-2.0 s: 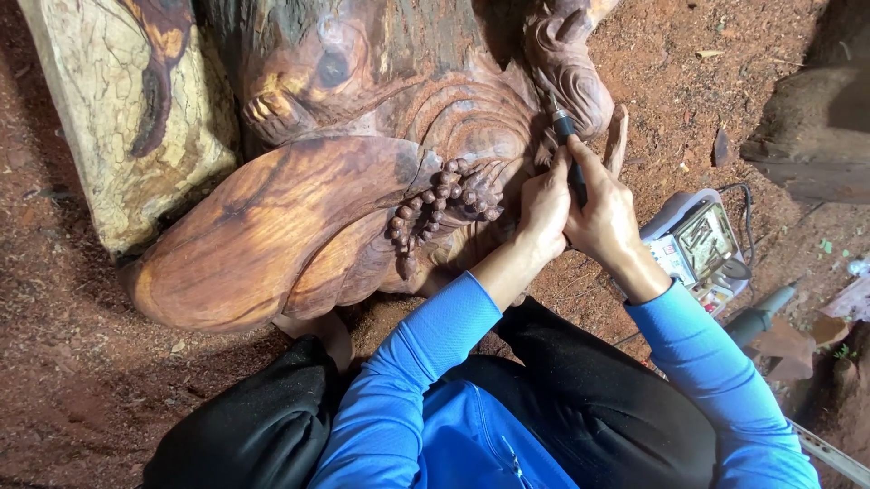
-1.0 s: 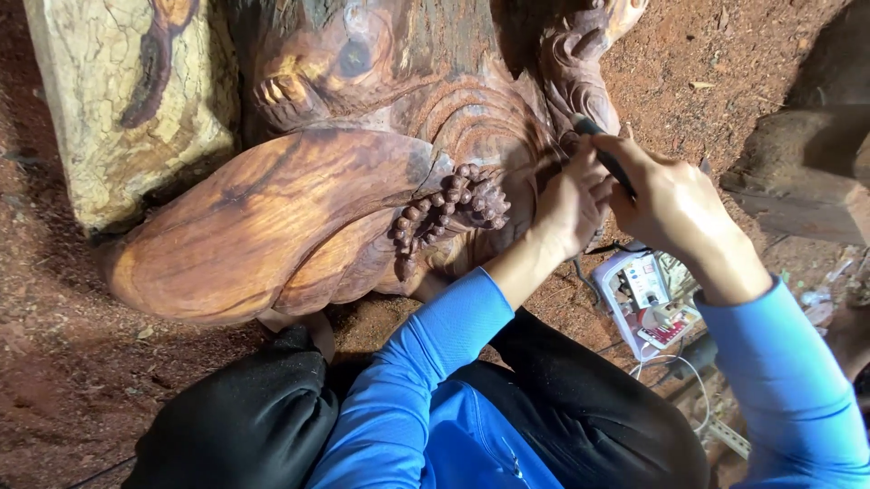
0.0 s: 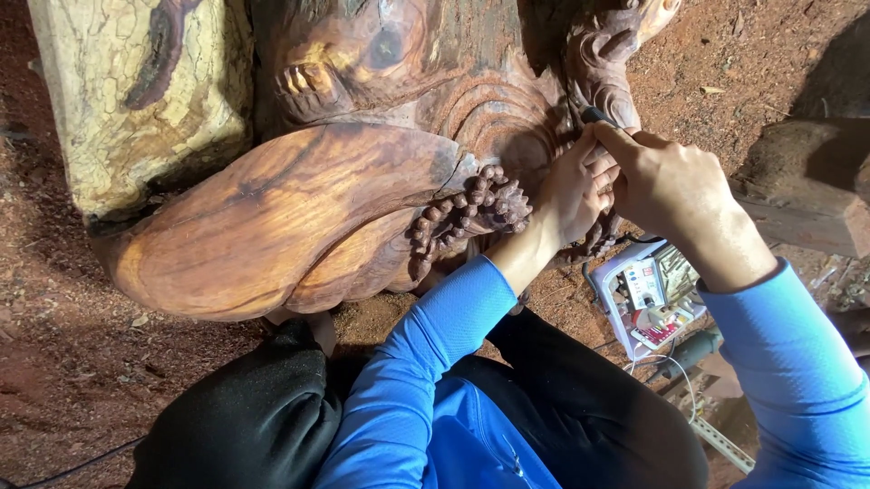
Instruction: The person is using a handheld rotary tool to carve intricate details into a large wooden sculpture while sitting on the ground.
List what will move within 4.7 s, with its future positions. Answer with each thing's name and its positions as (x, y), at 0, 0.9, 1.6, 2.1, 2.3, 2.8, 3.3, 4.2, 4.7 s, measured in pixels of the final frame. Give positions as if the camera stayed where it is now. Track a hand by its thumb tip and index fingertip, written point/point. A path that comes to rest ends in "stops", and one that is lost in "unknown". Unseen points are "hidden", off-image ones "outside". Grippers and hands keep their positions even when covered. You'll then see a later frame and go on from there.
black corded rotary carving tool: (612, 140) (622, 141) (635, 154) (632, 153) (631, 153) (638, 156) (632, 155) (615, 141) (612, 140)
left hand: (588, 128)/(628, 137) (598, 129)/(634, 144) (606, 137)/(637, 158) (602, 134)/(630, 157) (602, 131)/(631, 157) (610, 138)/(638, 160) (604, 136)/(630, 162) (592, 133)/(623, 144) (589, 133)/(617, 144)
right hand: (626, 162)/(595, 119) (645, 159)/(602, 123) (663, 173)/(623, 131) (646, 180)/(621, 127) (644, 180)/(620, 128) (664, 183)/(629, 133) (649, 176)/(623, 133) (629, 164)/(607, 131) (616, 163)/(599, 115)

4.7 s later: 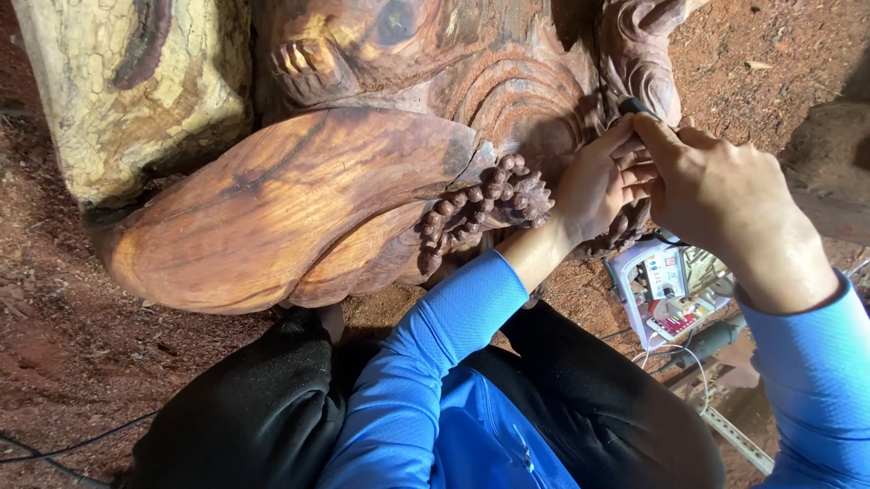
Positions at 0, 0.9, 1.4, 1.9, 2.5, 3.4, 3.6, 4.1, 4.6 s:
black corded rotary carving tool: (651, 130) (656, 129) (783, 260) outside (714, 324) (686, 314) (695, 312) (683, 303) (661, 283)
left hand: (625, 120)/(656, 135) (630, 117)/(661, 137) (736, 264)/(722, 284) (698, 413)/(691, 394) (689, 313)/(705, 306) (673, 264)/(686, 266) (678, 271)/(690, 275) (657, 262)/(670, 265) (633, 248)/(646, 248)
right hand: (654, 157)/(639, 101) (668, 149)/(650, 113) (751, 297)/(818, 248) (831, 398)/outside (691, 354)/(724, 306) (731, 346)/(689, 298) (666, 349)/(692, 306) (664, 316)/(671, 282) (640, 286)/(646, 262)

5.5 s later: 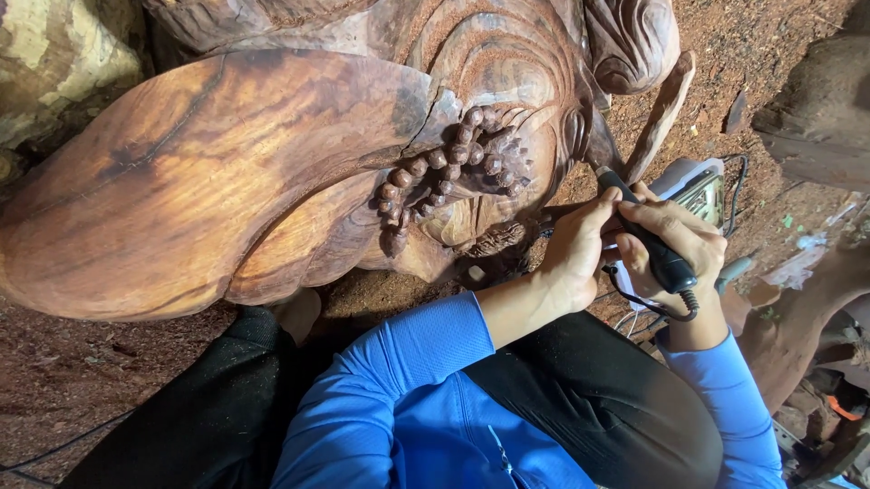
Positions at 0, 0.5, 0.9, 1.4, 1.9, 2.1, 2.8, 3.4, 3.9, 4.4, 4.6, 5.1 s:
black corded rotary carving tool: (648, 232) (650, 234) (662, 225) (662, 231) (673, 222) (675, 223) (681, 221) (680, 213) (646, 198) (639, 191) stops
left hand: (609, 192)/(631, 204) (612, 192)/(633, 208) (618, 188)/(639, 189) (621, 190)/(640, 203) (631, 192)/(647, 200) (631, 196)/(647, 198) (637, 191)/(653, 197) (641, 185)/(659, 189) (604, 163)/(627, 176) (596, 158)/(622, 169) (596, 161)/(619, 163) (599, 158)/(619, 159)
right hand: (619, 231)/(623, 209) (619, 234)/(626, 210) (635, 223)/(642, 199) (633, 226)/(640, 204) (648, 221)/(654, 197) (651, 222)/(655, 200) (660, 221)/(661, 194) (656, 225)/(659, 189) (616, 196)/(619, 172) (607, 191)/(611, 165) stops

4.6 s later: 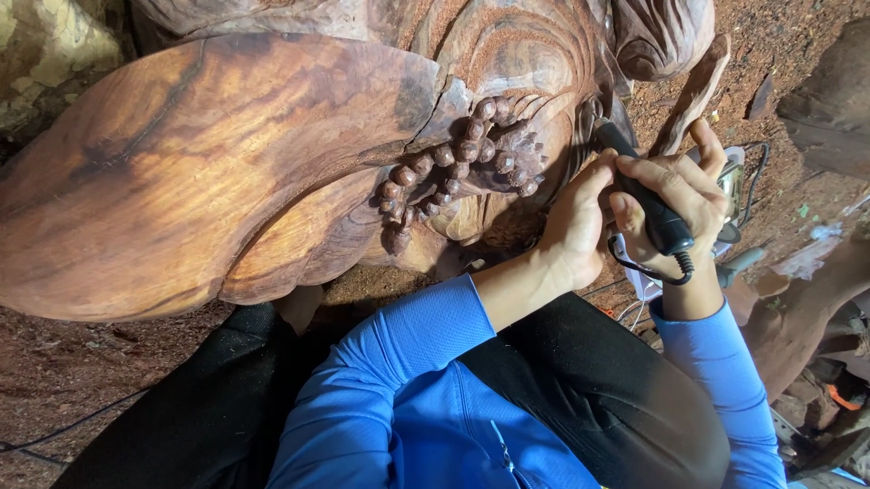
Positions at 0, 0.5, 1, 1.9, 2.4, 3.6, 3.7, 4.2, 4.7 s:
left hand: (606, 159)/(631, 161) (609, 156)/(631, 156) (607, 150)/(633, 165) (610, 160)/(635, 159) (592, 159)/(629, 170) (592, 164)/(620, 173) (593, 166)/(618, 169) (599, 174)/(624, 179) (614, 179)/(638, 181)

